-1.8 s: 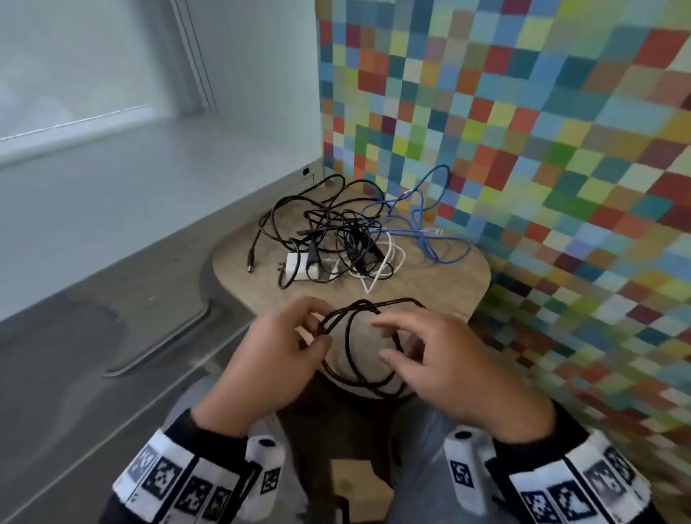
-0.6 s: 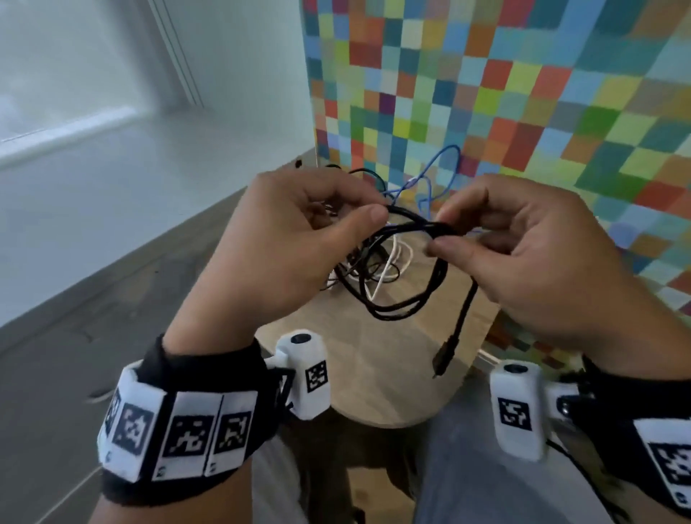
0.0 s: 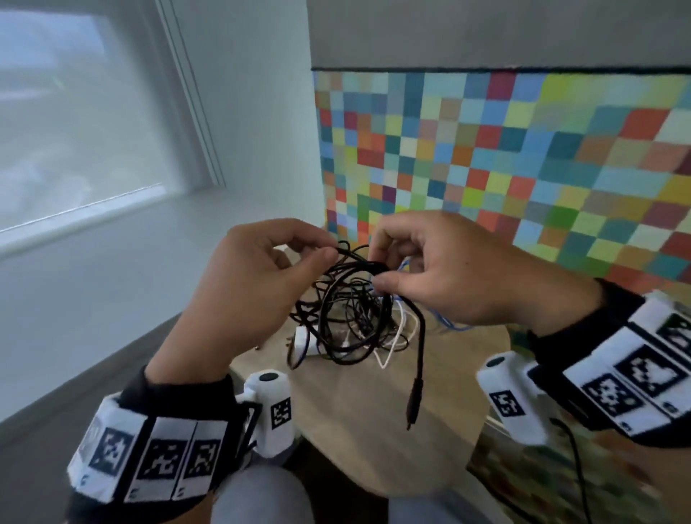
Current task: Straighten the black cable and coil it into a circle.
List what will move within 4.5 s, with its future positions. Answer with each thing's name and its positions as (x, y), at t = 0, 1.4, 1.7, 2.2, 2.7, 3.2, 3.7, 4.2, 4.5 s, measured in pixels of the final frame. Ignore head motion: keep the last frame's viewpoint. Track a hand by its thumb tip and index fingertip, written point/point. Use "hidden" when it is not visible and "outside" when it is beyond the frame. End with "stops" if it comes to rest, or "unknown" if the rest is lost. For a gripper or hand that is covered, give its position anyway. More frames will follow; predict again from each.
thick black HDMI cable: (354, 311) (355, 248) (376, 305) (348, 328) (350, 357) (347, 330) (363, 315) (313, 320) (324, 330)
left hand: (333, 251)/(338, 252) (311, 206)/(302, 224) (324, 261)/(322, 282) (300, 280)/(303, 295) (345, 314)/(347, 321) (242, 307)/(252, 298) (368, 379)/(353, 348) (307, 346)/(293, 317) (311, 366)/(317, 322)
right hand: (374, 281)/(376, 273) (347, 207)/(347, 210) (381, 260)/(392, 266) (394, 299)/(400, 307) (365, 329)/(372, 330) (428, 304)/(420, 299) (372, 335)/(380, 319) (335, 368)/(331, 341) (314, 380)/(318, 362)

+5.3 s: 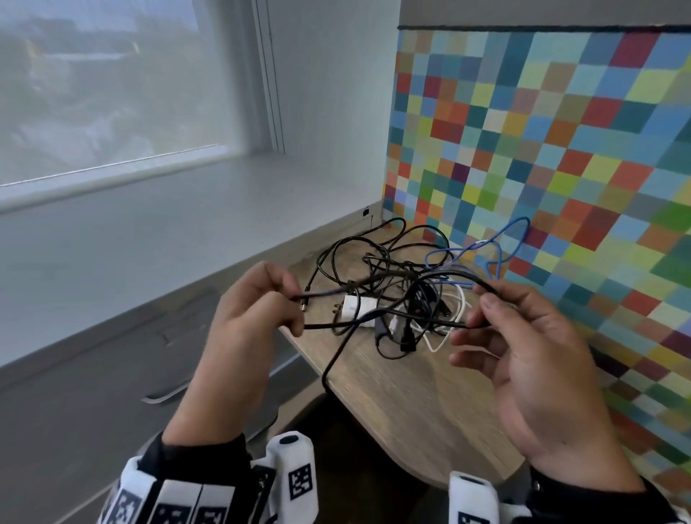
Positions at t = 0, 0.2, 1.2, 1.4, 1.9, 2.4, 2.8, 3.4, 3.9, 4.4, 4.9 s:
thick black HDMI cable: (394, 300) (414, 306) (377, 279) (381, 282) (426, 273) (409, 268) (391, 344) (411, 287) (404, 263) (361, 282) (393, 253)
left hand: (291, 319)/(300, 305) (331, 349)/(361, 327) (218, 259)/(232, 249) (249, 274)/(255, 250) (312, 324)/(345, 315) (342, 297)/(335, 321) (305, 278)/(328, 308) (316, 297)/(305, 328) (276, 274)/(277, 316) (299, 268)/(326, 296) (313, 276)/(347, 297)
right hand: (482, 302)/(473, 294) (466, 306)/(454, 292) (508, 302)/(511, 295) (498, 303)/(501, 291) (488, 306)/(488, 286) (500, 302)/(493, 272) (468, 304)/(485, 258) (492, 298)/(482, 277) (517, 293)/(491, 287) (379, 365)/(356, 350) (393, 342)/(387, 346)

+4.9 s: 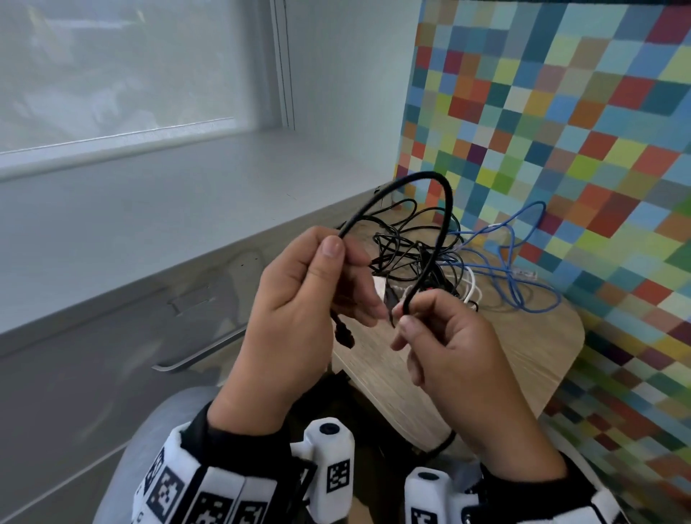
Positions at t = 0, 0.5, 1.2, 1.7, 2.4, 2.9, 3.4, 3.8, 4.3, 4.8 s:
thick black HDMI cable: (410, 227) (384, 227) (340, 241) (394, 249) (372, 232) (409, 272) (391, 314) (370, 270) (317, 245) (375, 260)
left hand: (330, 245)/(364, 268) (259, 227)/(286, 248) (286, 232)/(311, 210) (388, 282)/(410, 279) (343, 256)/(372, 259) (401, 303)/(413, 296) (351, 300)/(320, 348) (321, 245)/(326, 289) (257, 233)/(273, 244) (362, 266)/(381, 291)
right hand: (404, 318)/(399, 320) (466, 283)/(438, 291) (401, 326)/(403, 318) (370, 353)/(354, 336) (379, 335)/(380, 317) (373, 348)/(377, 290) (443, 317)/(437, 292) (437, 300)/(431, 285) (439, 321)/(438, 316) (396, 350)/(360, 323)

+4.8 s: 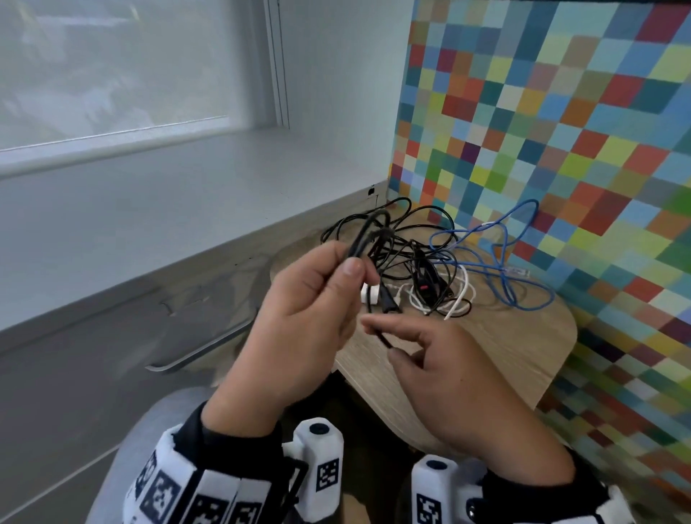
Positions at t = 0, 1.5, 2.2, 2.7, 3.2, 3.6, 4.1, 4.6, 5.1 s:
thick black HDMI cable: (367, 259) (373, 312) (387, 300) (350, 284) (391, 299) (388, 289) (395, 293) (367, 285) (330, 273)
left hand: (353, 266)/(372, 290) (365, 279)/(378, 297) (379, 285)/(368, 295) (294, 225)/(290, 282) (325, 238)/(315, 298) (348, 245)/(343, 298) (358, 265)/(353, 308) (318, 238)/(335, 287) (255, 212)/(275, 261)
right hand: (388, 348)/(353, 322) (417, 306)/(408, 256) (412, 311)/(402, 270) (447, 309)/(438, 287) (432, 291)/(421, 282) (410, 309)/(393, 291) (423, 293)/(409, 296) (394, 318)/(416, 273) (448, 303)/(448, 298)

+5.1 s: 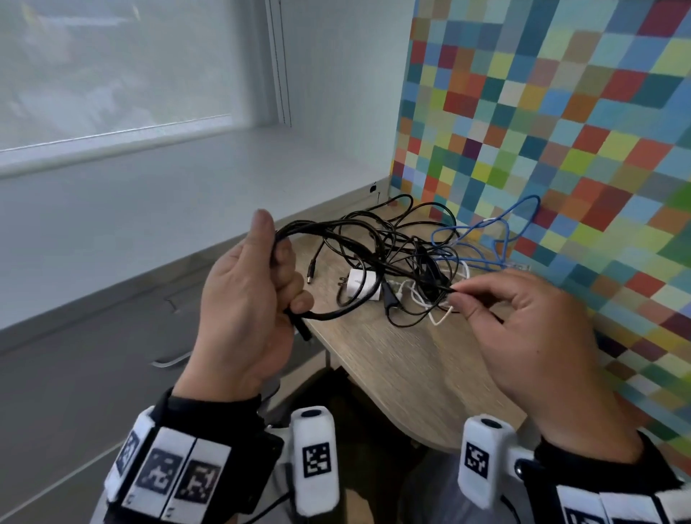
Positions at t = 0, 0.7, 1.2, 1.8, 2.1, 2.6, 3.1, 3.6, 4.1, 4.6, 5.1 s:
thick black HDMI cable: (333, 268) (369, 257) (378, 262) (340, 266) (352, 262) (359, 257) (346, 261) (360, 256) (368, 258) (360, 264) (361, 266)
left hand: (259, 207)/(278, 256) (298, 229)/(325, 267) (315, 236)/(336, 267) (272, 234)/(298, 255) (294, 238)/(322, 260) (305, 248)/(332, 263) (302, 259)/(318, 268) (333, 293)/(334, 249) (346, 293)/(342, 260) (350, 269)/(328, 279) (338, 277)/(326, 279)
right hand: (450, 298)/(449, 293) (382, 296)/(379, 290) (411, 288)/(399, 304) (395, 315)/(405, 323) (386, 311)/(394, 315) (405, 292)/(398, 279) (386, 302)/(384, 280) (386, 309)/(393, 286) (389, 317)/(408, 294) (381, 313)/(401, 290) (380, 313)/(399, 298)

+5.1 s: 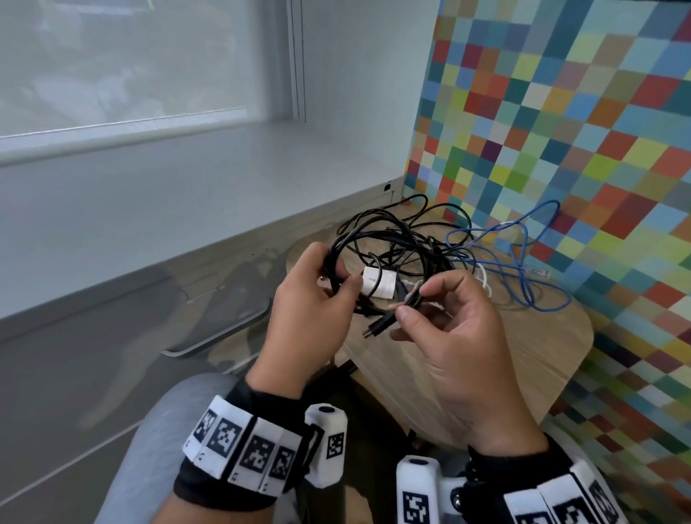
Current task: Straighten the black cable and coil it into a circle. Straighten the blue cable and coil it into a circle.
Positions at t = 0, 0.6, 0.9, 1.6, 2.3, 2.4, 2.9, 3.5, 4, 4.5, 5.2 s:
thick black HDMI cable: (380, 264) (278, 247) (276, 265) (331, 255) stops
blue ethernet cable: (516, 255) (516, 255) (516, 255) (516, 255) (516, 255) (516, 255) (539, 287) (608, 240) (549, 265) (412, 315) (422, 308)
tangle of black and white cables with charger: (415, 248) (415, 248) (393, 227) (428, 243) (439, 264) stops
left hand: (356, 274)/(345, 275) (258, 245)/(256, 244) (261, 249)/(246, 242) (308, 267)/(300, 251) (409, 287)/(414, 276) (422, 302)/(427, 286) (436, 321)/(439, 289) (434, 325)/(435, 291) (384, 282)/(405, 283) (395, 267)/(400, 267) (368, 283)/(361, 245)
right hand: (399, 311)/(419, 297) (338, 275)/(326, 267) (323, 299)/(308, 269) (367, 309)/(362, 286) (481, 286)/(494, 250) (481, 279)/(495, 248) (534, 251)/(522, 236) (645, 171)/(640, 151) (591, 185)/(593, 163) (449, 279)/(447, 261) (472, 297)/(479, 249)

